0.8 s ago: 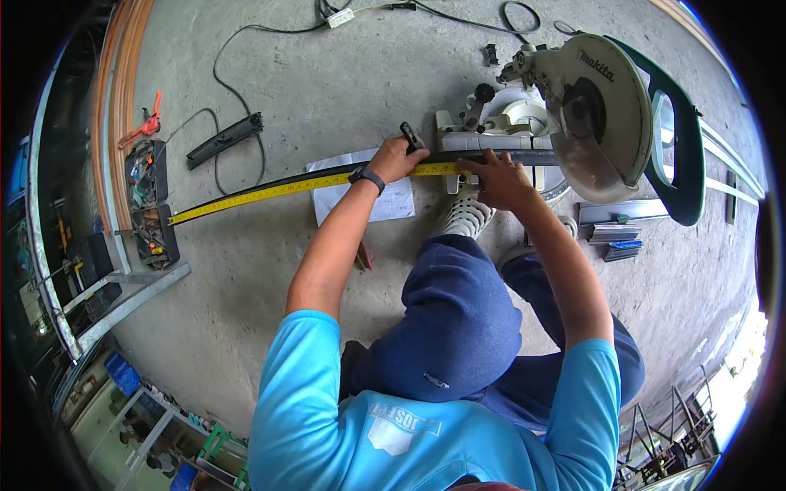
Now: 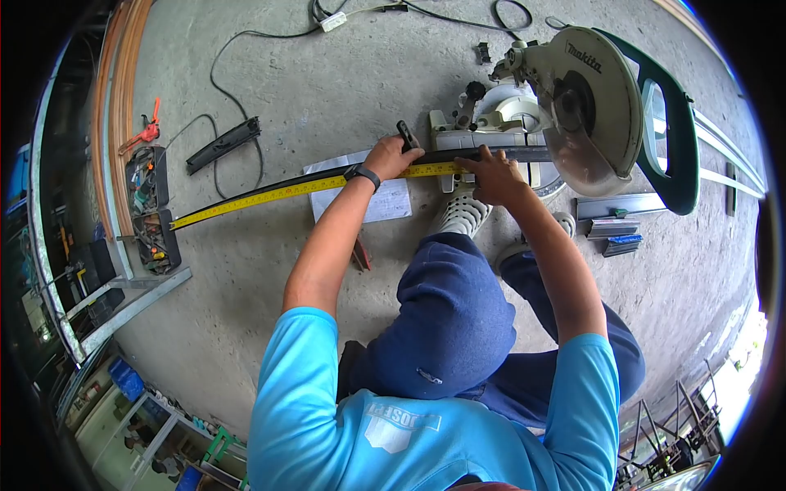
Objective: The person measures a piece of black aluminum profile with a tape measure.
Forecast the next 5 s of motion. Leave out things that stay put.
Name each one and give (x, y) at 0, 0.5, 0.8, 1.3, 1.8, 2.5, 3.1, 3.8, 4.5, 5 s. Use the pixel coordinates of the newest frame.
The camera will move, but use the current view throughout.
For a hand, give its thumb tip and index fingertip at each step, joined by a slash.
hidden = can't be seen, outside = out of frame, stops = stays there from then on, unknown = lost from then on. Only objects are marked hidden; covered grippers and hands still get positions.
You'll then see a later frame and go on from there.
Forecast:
black marker pen: (407, 135) (407, 135) (404, 135) (386, 142) (389, 144) (393, 146) (388, 145) (382, 147) (376, 188) (376, 186)
left hand: (420, 152)/(415, 148) (421, 152)/(415, 147) (418, 149)/(412, 148) (406, 151)/(402, 153) (409, 154)/(404, 154) (411, 156)/(406, 153) (408, 153)/(402, 153) (402, 149)/(400, 150) (390, 180)/(382, 166) (390, 180)/(383, 163)

